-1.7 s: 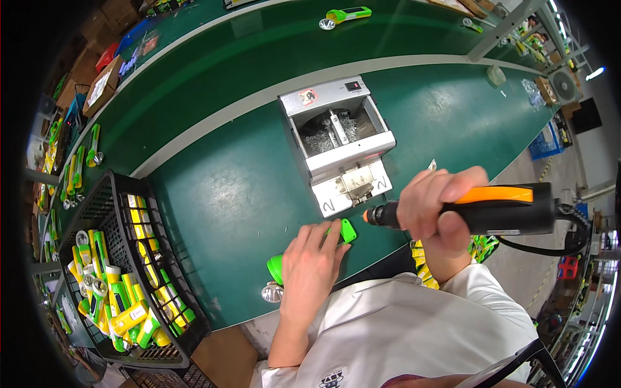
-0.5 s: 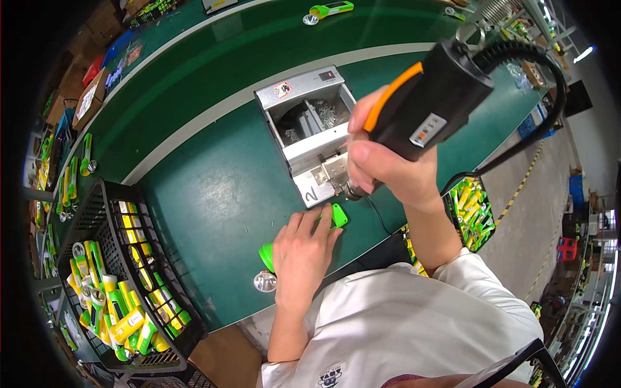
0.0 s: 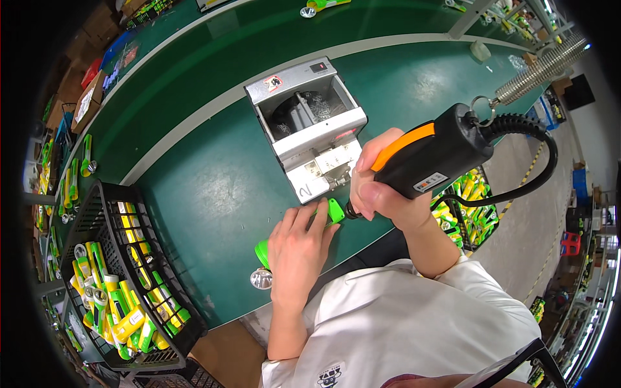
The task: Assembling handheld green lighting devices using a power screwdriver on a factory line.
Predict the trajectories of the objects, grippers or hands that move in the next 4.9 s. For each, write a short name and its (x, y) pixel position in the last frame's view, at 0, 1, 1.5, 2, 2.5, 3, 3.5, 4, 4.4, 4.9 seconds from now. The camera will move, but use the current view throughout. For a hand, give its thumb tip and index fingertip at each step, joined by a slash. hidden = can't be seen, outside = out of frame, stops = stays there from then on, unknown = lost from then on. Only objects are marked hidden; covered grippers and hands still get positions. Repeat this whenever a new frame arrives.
black and orange power screwdriver: (422, 160) (447, 203) (457, 162) (407, 84) (398, 124) (394, 92) (373, 139) (371, 195) (422, 193) (458, 160)
green and yellow flashlight: (300, 232) (302, 230) (330, 223) (329, 225) (329, 225) (341, 216) (334, 223) (332, 224) (333, 221) (338, 212)
left hand: (333, 228)/(324, 206) (335, 227)/(328, 202) (330, 239)/(319, 213) (316, 244)/(306, 220) (317, 245)/(308, 220) (331, 235)/(320, 214) (332, 236)/(315, 217) (331, 237)/(320, 215) (332, 237)/(321, 213) (332, 230)/(320, 206)
right hand: (356, 187)/(364, 159) (390, 233)/(397, 199) (407, 165)/(413, 130) (327, 131)/(330, 110) (316, 157)/(321, 127) (325, 156)/(326, 131) (311, 185)/(311, 159) (314, 232)/(316, 208) (350, 220)/(357, 185) (384, 166)/(403, 129)

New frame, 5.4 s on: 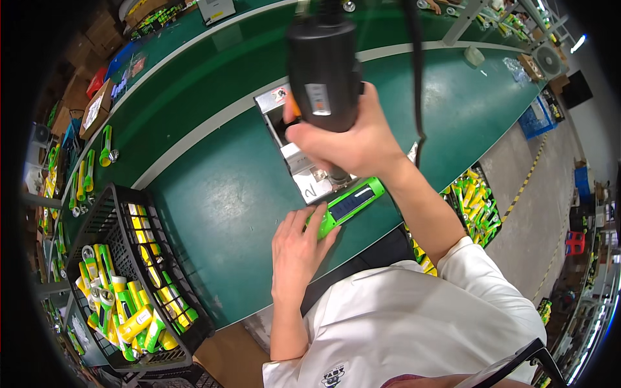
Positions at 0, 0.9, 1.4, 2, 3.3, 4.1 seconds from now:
black and orange power screwdriver: (324, 87) (404, 161) (404, 170) (395, 218) (409, 187) (479, 141)
green and yellow flashlight: (343, 209) (337, 214) (338, 214) (343, 214) (267, 284) (265, 22)
left hand: (333, 229)/(324, 206) (333, 231)/(325, 208) (335, 232)/(327, 208) (336, 233)/(327, 205) (286, 279)/(258, 258) (273, 37)/(261, 30)
right hand: (290, 143)/(293, 127) (338, 192)/(343, 166) (340, 200)/(346, 175) (341, 229)/(343, 214) (431, 174)/(435, 142) (466, 141)/(462, 130)

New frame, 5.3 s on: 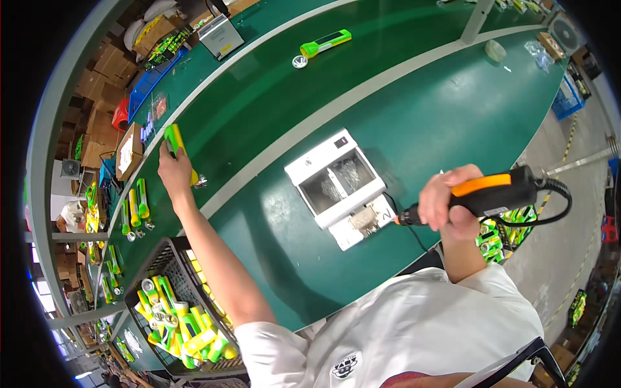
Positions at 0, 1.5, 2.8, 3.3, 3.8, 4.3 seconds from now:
black and orange power screwdriver: (477, 197) (411, 217) (408, 206) (467, 237) (441, 235) (400, 198)
green and yellow flashlight: (180, 153) (348, 273) stops
left hand: (179, 149)/(164, 141) (370, 269)/(366, 253) (377, 260)/(370, 245) (369, 263)/(363, 248) stops
right hand: (459, 215)/(448, 175) (369, 249)/(368, 233) (381, 220)/(384, 208) (440, 239)/(440, 216) (385, 245)/(387, 227) (362, 232)/(361, 219)

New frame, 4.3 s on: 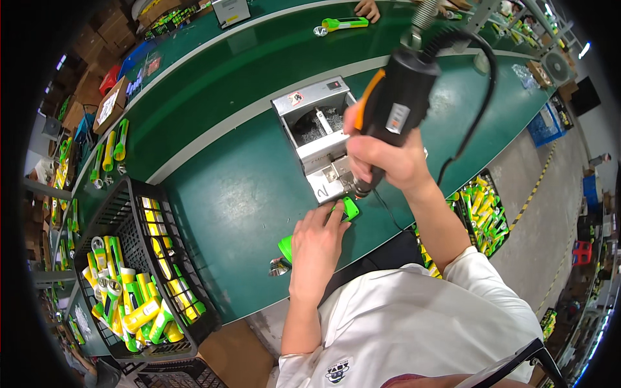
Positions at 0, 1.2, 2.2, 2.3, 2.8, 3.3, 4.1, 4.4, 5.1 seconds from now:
black and orange power screwdriver: (393, 107) (403, 189) (354, 86) (397, 105) (379, 146) (358, 170) (442, 163) (458, 157) (381, 112)
green and yellow flashlight: (319, 229) (318, 229) (339, 222) (345, 218) (338, 224) (344, 221) (348, 215) (343, 221) (348, 216)
left hand: (345, 225)/(339, 205) (345, 226)/(341, 206) (325, 242)/(316, 221) (334, 236)/(324, 217) (334, 237)/(324, 216) (336, 237)/(322, 221) (339, 232)/(330, 209) (328, 240)/(319, 219) (335, 236)/(328, 213)
right hand: (350, 144)/(350, 131) (358, 208)/(366, 194) (320, 129)/(320, 119) (347, 143)/(346, 127) (324, 180)/(325, 154) (318, 201)/(320, 170) (390, 172)/(397, 154) (408, 158)/(419, 135) (335, 148)/(335, 126)

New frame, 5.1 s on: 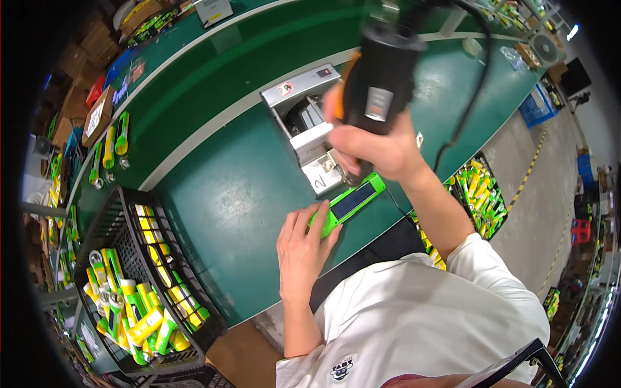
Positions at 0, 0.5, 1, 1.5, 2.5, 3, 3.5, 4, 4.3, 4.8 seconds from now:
black and orange power screwdriver: (376, 95) (400, 159) (413, 165) (413, 166) (391, 185) (458, 157) (479, 119) (470, 122) (462, 117) (461, 116)
green and yellow flashlight: (346, 207) (338, 211) (339, 211) (339, 210) (345, 212) (347, 207) (344, 207) (294, 137) (268, 59) (264, 16)
left hand: (334, 228)/(326, 204) (335, 227)/(327, 203) (339, 225)/(327, 203) (338, 225)/(326, 202) (333, 227)/(327, 205) (340, 226)/(328, 204) (325, 233)/(317, 210) (265, 195)/(244, 172) (222, 119)/(242, 117) (253, 36)/(243, 33)
right hand: (330, 135)/(328, 113) (341, 192)/(347, 167) (355, 196)/(359, 168) (356, 196)/(357, 169) (344, 225)/(343, 206) (404, 174)/(409, 145) (448, 121)/(445, 103) (444, 123)/(446, 108) (437, 117)/(439, 105) (431, 112)/(437, 101)

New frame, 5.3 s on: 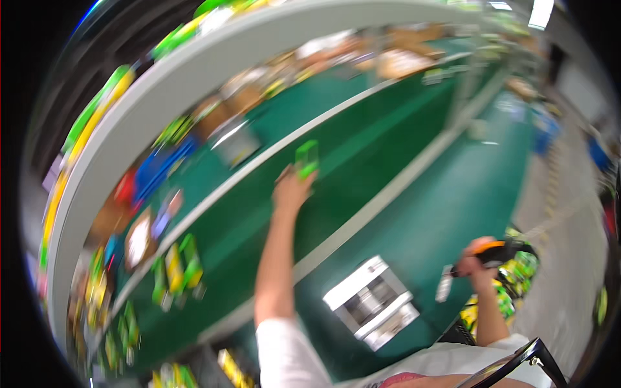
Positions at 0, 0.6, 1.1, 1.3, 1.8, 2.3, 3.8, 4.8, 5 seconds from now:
black and orange power screwdriver: (490, 256) (487, 256) (479, 293) (473, 304) (469, 314) (397, 305) (419, 318) (484, 295) (475, 310)
green and yellow flashlight: (307, 163) (330, 173) stops
green and yellow flashlight: (191, 260) (204, 254) (309, 371) outside (375, 372) (372, 371) (387, 359) (393, 354) (385, 356)
left hand: (315, 182)/(302, 166) (204, 252)/(193, 245) (302, 374)/(281, 355) outside/(339, 382) (371, 379)/(368, 362) (389, 361)/(382, 347) (401, 349)/(397, 337) (405, 341)/(399, 329) (401, 346)/(393, 334)
right hand: (466, 258)/(475, 247) (465, 262)/(469, 248) (452, 311)/(448, 294) (443, 322)/(442, 306) (435, 328)/(436, 313) (380, 337)/(376, 325) (396, 341)/(394, 331) (448, 311)/(450, 296) (444, 322)/(446, 307)

